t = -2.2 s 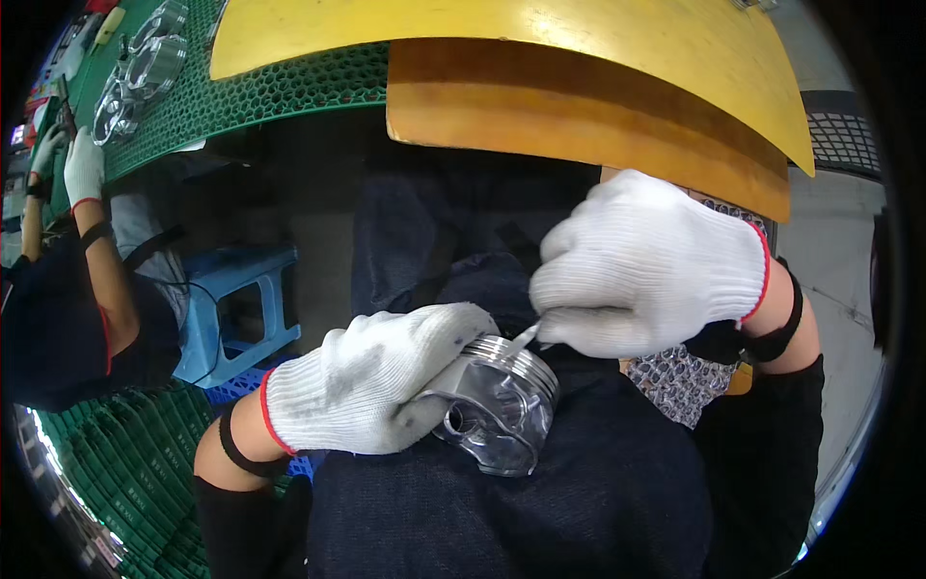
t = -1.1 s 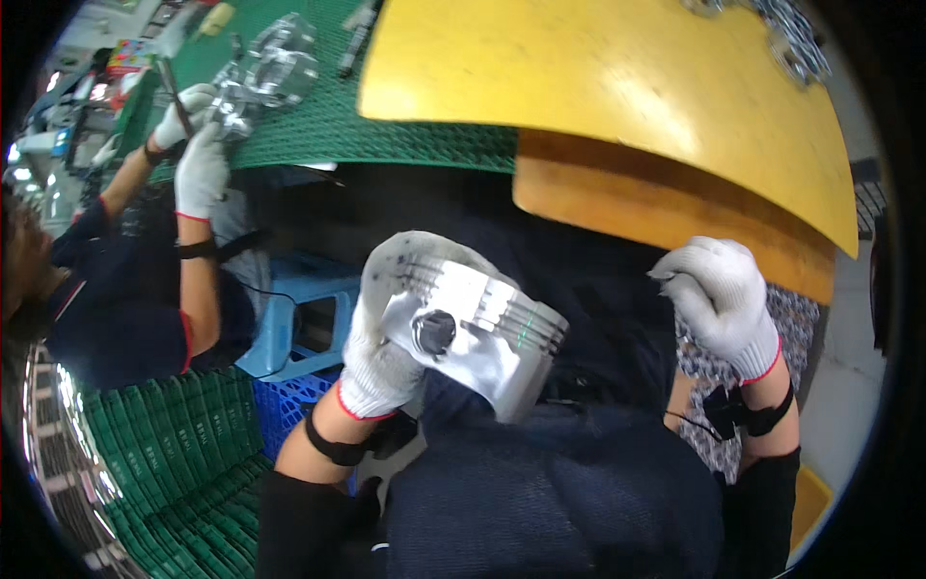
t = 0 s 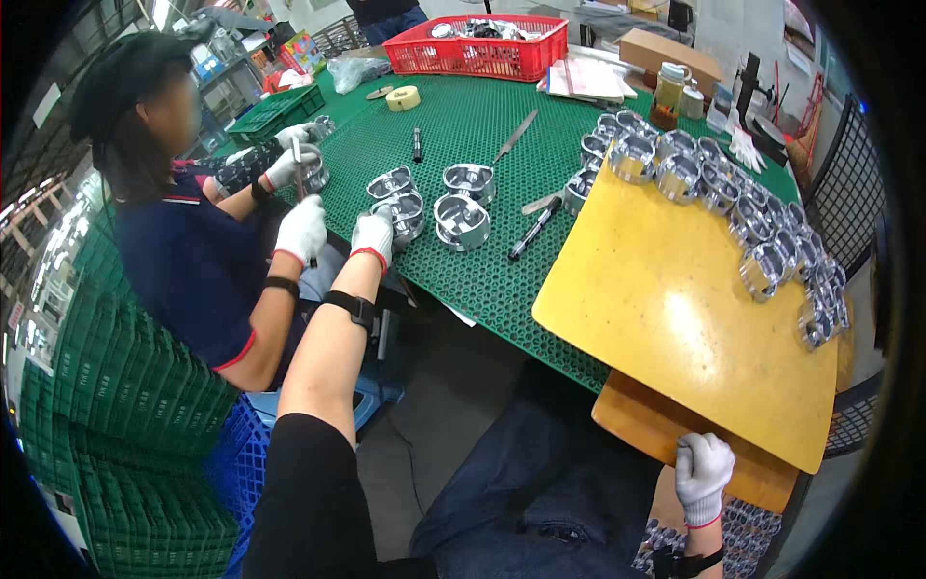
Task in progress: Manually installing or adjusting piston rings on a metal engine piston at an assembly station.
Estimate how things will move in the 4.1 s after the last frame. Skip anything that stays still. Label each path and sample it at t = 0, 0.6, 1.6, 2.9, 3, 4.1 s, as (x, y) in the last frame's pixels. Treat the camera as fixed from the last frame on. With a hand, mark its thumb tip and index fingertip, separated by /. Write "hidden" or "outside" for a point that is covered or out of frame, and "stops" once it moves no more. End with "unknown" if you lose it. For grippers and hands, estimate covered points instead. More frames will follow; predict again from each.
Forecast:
small metal blade tool: hidden (674, 440) hidden (579, 568) (580, 566) (643, 514)
silver metal piston: (819, 324) (819, 324) (786, 342) (547, 553) (546, 551) (554, 536)
left hand: (379, 207)/(385, 210) (432, 223)/(428, 194) (579, 426)/(582, 376) (507, 536)/(542, 516) (504, 537)/(536, 518) (528, 515)/(557, 493)
right hand: (683, 449)/(685, 445) (674, 447)/(682, 444) (785, 384)/(788, 370) (591, 570)/(611, 563) (593, 570)/(611, 565) (657, 511)/(653, 508)

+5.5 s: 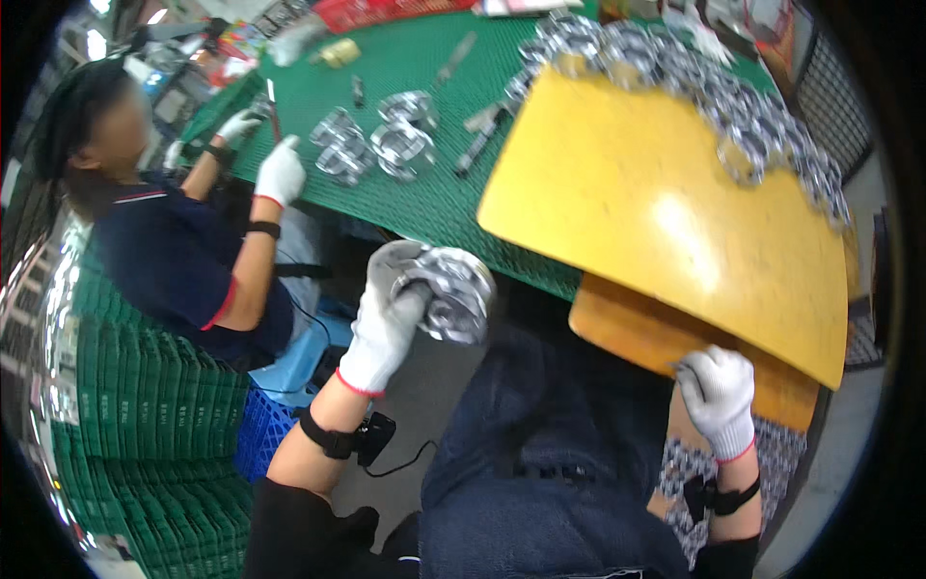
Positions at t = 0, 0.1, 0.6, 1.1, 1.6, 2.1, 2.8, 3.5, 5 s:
silver metal piston: (450, 294) (387, 239) (350, 190) hidden hidden hidden hidden hidden hidden
silver metal piston: (744, 155) (744, 155) (744, 155) (744, 155) (744, 155) (744, 155) (744, 155) (744, 155) (691, 240)
left hand: (417, 286)/(408, 251) (375, 242)/(365, 216) (351, 176)/(340, 185) (399, 243)/(397, 208) (498, 417)/(501, 401) (560, 502)/(591, 460) (540, 407)/(560, 395) (491, 202)/(491, 190) (490, 201)/(489, 190)
right hand: (679, 370)/(686, 370) (681, 356)/(689, 356) (683, 349)/(686, 341) (679, 350)/(683, 343) (674, 352)/(678, 349) (678, 351)/(684, 349) (677, 359)/(692, 358) (781, 154)/(778, 136) (739, 206)/(728, 178)

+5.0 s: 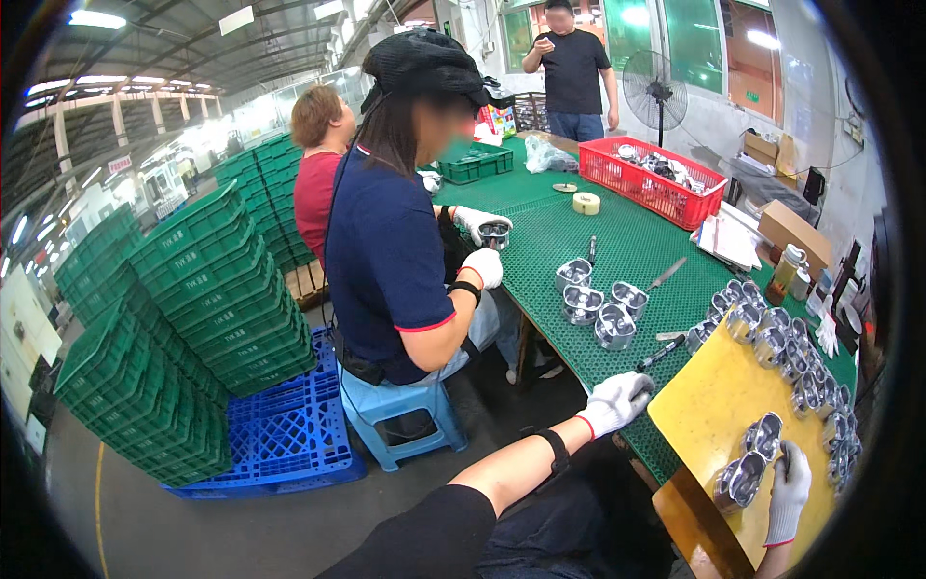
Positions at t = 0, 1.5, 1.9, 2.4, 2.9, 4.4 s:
small metal blade tool: hidden outside outside outside (632, 576) outside
silver metal piston: (741, 481) (659, 536) outside outside (611, 553) outside
silver metal piston: (762, 436) (760, 455) hidden hidden hidden hidden
left hand: (644, 394)/(646, 386) (628, 538)/(644, 507) (559, 573)/(589, 570) outside/(579, 569) (571, 556)/(613, 522) (534, 578)/(574, 567)
right hand: (781, 467)/(785, 446) outside/(650, 571) outside outside outside/(643, 545) outside

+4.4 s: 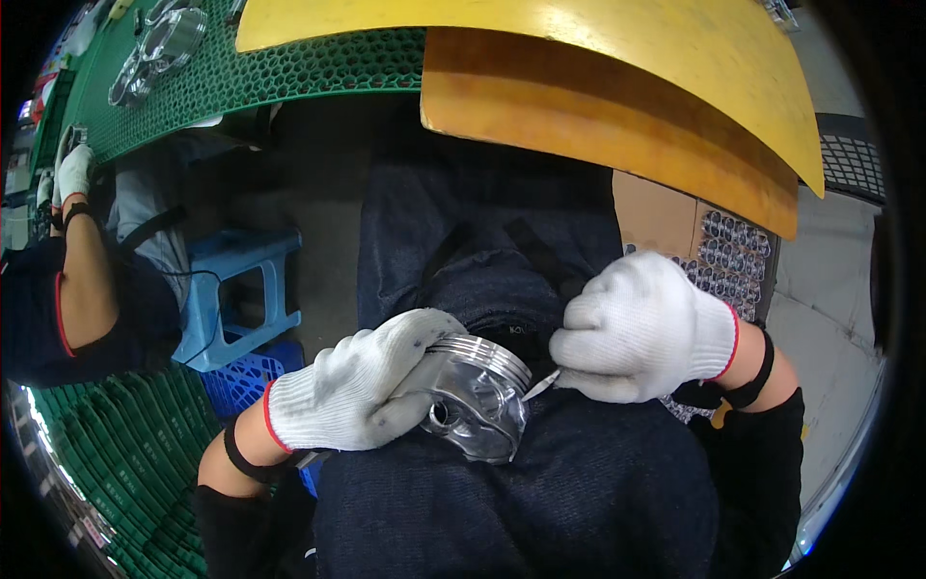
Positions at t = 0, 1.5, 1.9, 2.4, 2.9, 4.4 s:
small metal blade tool: (541, 385) hidden (575, 312) (540, 378) (581, 293) hidden
silver metal piston: (475, 397) (138, 102) stops
silver metal piston: hidden outside (488, 385) (490, 398) (457, 333) (280, 209)
left hand: (416, 402)/(451, 329) (258, 165)/(287, 87) (447, 351)/(472, 302) (439, 380)/(470, 325) (438, 372)/(428, 232) (254, 225)/(249, 165)
right hand: (562, 374)/(592, 353) (613, 32)/outside (602, 323)/(593, 284) (566, 368)/(598, 337) (551, 383)/(517, 269) (605, 334)/(594, 324)

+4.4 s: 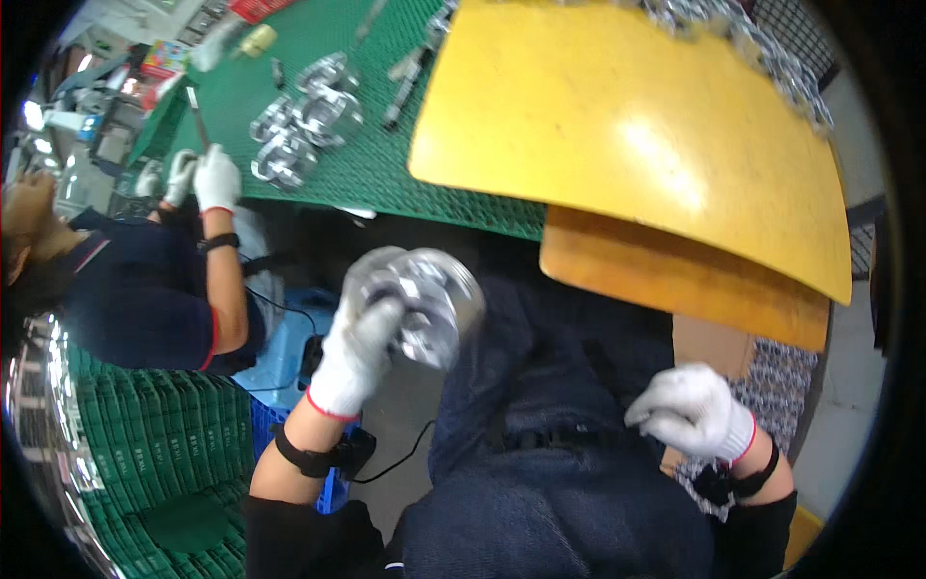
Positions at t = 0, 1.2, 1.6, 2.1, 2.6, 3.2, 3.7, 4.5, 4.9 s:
small metal blade tool: hidden hidden hidden hidden hidden hidden hidden (639, 345) (631, 371)
silver metal piston: (427, 305) (361, 144) stops
silver metal piston: hidden (792, 87) (792, 87) (792, 87) (798, 93) (791, 137) (644, 177) (515, 371) (498, 390)
silver metal piston: hidden hidden hidden hidden hidden (768, 93) (609, 81) stops
left hand: (397, 309)/(397, 261) (396, 165)/(390, 134) (408, 173)/(395, 140) (422, 194)/(394, 162) (423, 189)/(396, 165) (437, 172)/(424, 139) (397, 215)/(385, 177) (503, 370)/(509, 336) (489, 387)/(495, 368)

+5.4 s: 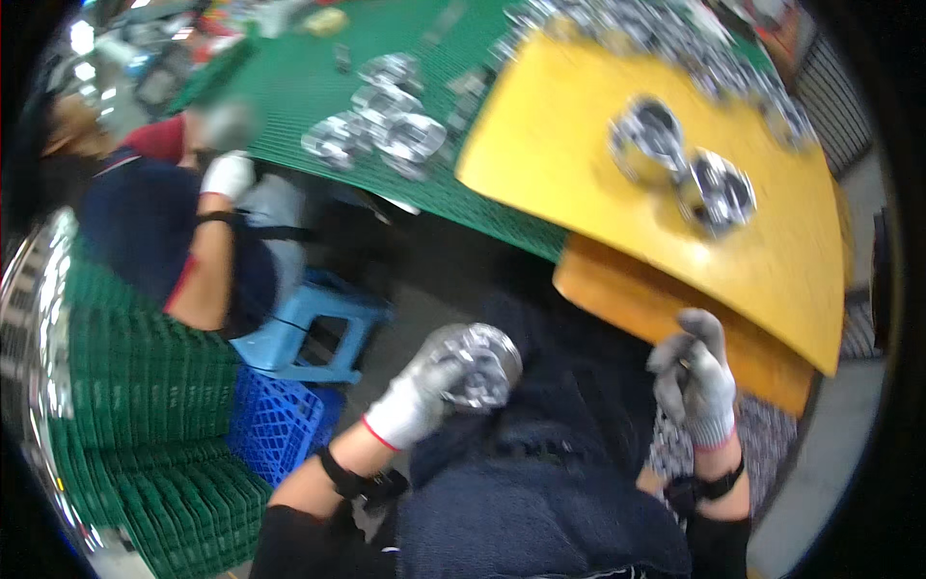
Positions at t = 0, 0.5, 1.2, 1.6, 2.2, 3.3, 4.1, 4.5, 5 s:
small metal blade tool: (611, 431) (594, 457) (574, 499) (606, 424) (583, 457) hidden hidden (758, 264) (622, 502)
silver metal piston: (475, 368) (546, 485) (537, 479) (574, 421) (559, 490) (490, 355) (344, 139) (356, 134) (356, 134)
silver metal piston: (715, 193) (715, 193) (715, 193) (715, 193) (715, 193) (715, 193) (715, 193) (715, 193) (594, 396)
left hand: (482, 366)/(495, 348) (516, 457)/(562, 435) (492, 461)/(538, 429) (538, 444)/(568, 368) (519, 474)/(561, 439) (453, 323)/(458, 292) (342, 131)/(355, 124) (356, 183)/(344, 159) (574, 398)/(586, 364)
right hand: (689, 355)/(677, 328) (615, 457)/(631, 446) (590, 499)/(613, 488) (585, 462)/(594, 368) (610, 457)/(636, 446) (684, 349)/(669, 352) (676, 344)/(664, 338) (743, 270)/(749, 237) (640, 460)/(629, 435)

